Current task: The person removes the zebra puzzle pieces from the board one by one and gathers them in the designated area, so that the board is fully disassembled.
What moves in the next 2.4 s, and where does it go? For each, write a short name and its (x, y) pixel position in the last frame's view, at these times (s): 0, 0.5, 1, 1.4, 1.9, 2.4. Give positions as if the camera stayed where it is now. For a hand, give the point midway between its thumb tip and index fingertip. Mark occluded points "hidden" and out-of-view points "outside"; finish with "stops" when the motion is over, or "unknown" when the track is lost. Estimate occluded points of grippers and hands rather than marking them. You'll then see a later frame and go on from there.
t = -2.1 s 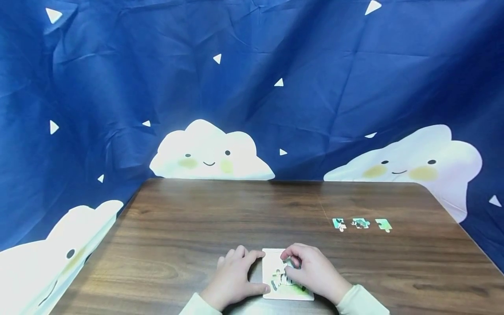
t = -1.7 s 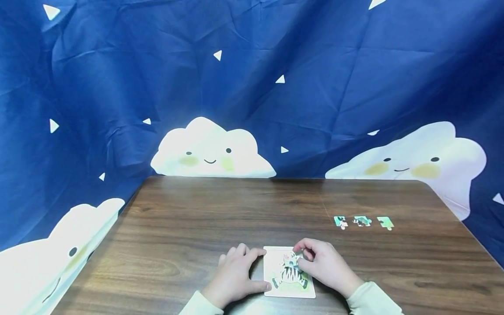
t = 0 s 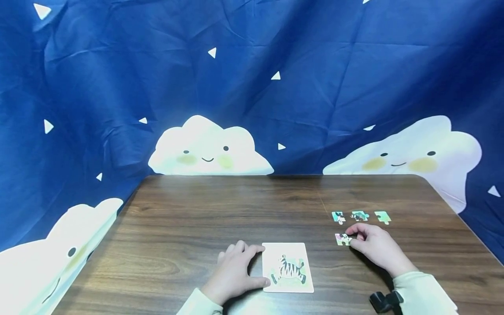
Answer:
right hand: (354, 238) (357, 236) (354, 233) (332, 238) (306, 256) (296, 260)

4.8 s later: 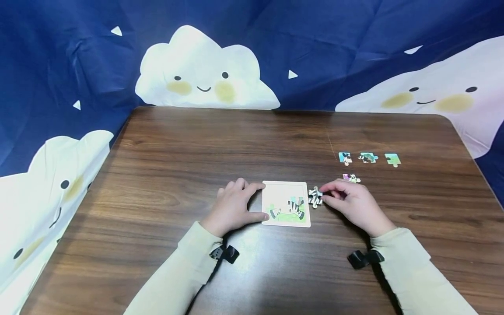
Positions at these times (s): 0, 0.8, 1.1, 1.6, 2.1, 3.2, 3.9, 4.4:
striped zebra body puzzle piece: (315, 197) (352, 187) (367, 180) (373, 179) (372, 178) hidden (373, 178) (373, 178)
right hand: (327, 195) (363, 186) (379, 179) (384, 173) (381, 178) (349, 183) (310, 202) (307, 208)

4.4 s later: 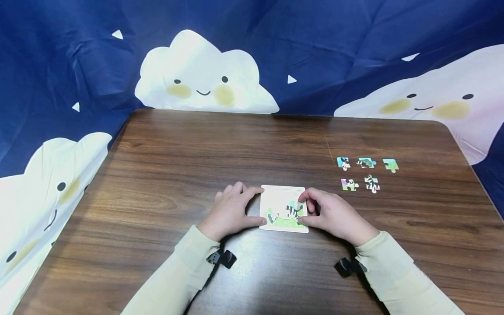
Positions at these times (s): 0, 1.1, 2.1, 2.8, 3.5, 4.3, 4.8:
zebra rump puzzle piece with blue-green edge: (295, 207) (289, 209) (334, 193) (381, 181) (395, 183) stops
right hand: (305, 212) (297, 215) (343, 193) (393, 181) (406, 183) (398, 178) (335, 189)

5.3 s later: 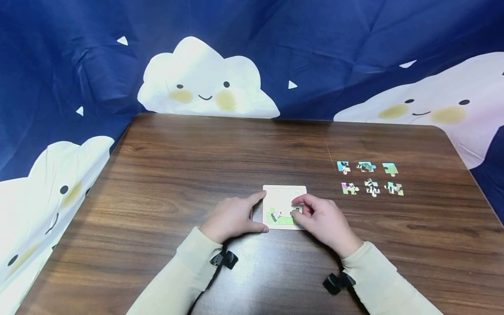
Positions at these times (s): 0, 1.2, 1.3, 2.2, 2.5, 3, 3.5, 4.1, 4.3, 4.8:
green corner puzzle piece with front hoof: (274, 217) (274, 217) (274, 217) (273, 218) (274, 218) (279, 217) (303, 214) (331, 214) (337, 214) (352, 211)
right hand: (299, 209) (287, 216) (287, 216) (286, 216) (286, 216) (290, 213) (315, 211) (340, 211) (347, 211) (362, 209)

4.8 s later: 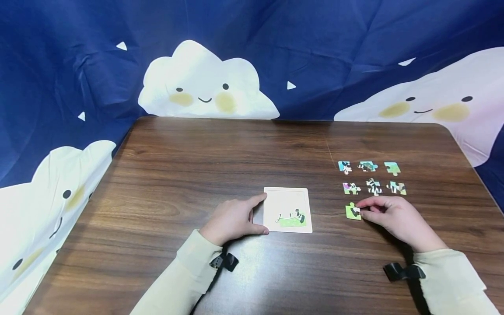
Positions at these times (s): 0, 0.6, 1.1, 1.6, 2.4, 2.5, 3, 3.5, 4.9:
green grass edge puzzle piece: (288, 221) (288, 221) (288, 221) (288, 221) (286, 222) (287, 222) (288, 222) (287, 221) (358, 211)
right hand: (364, 209) (364, 208) (363, 207) (336, 210) (296, 218) (296, 219) (298, 221) (300, 219) (369, 208)

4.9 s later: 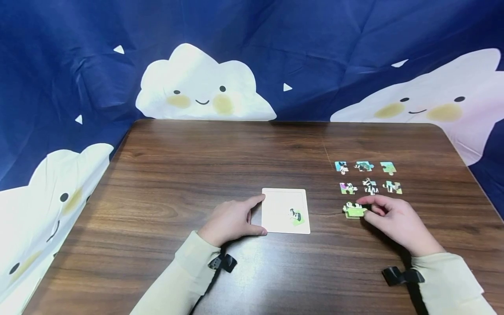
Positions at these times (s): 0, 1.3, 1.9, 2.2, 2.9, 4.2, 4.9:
green grass edge puzzle piece: (354, 210) (378, 211) stops
right hand: (366, 207) (388, 207) (387, 203) (369, 202) (332, 209) (305, 218) (305, 218)

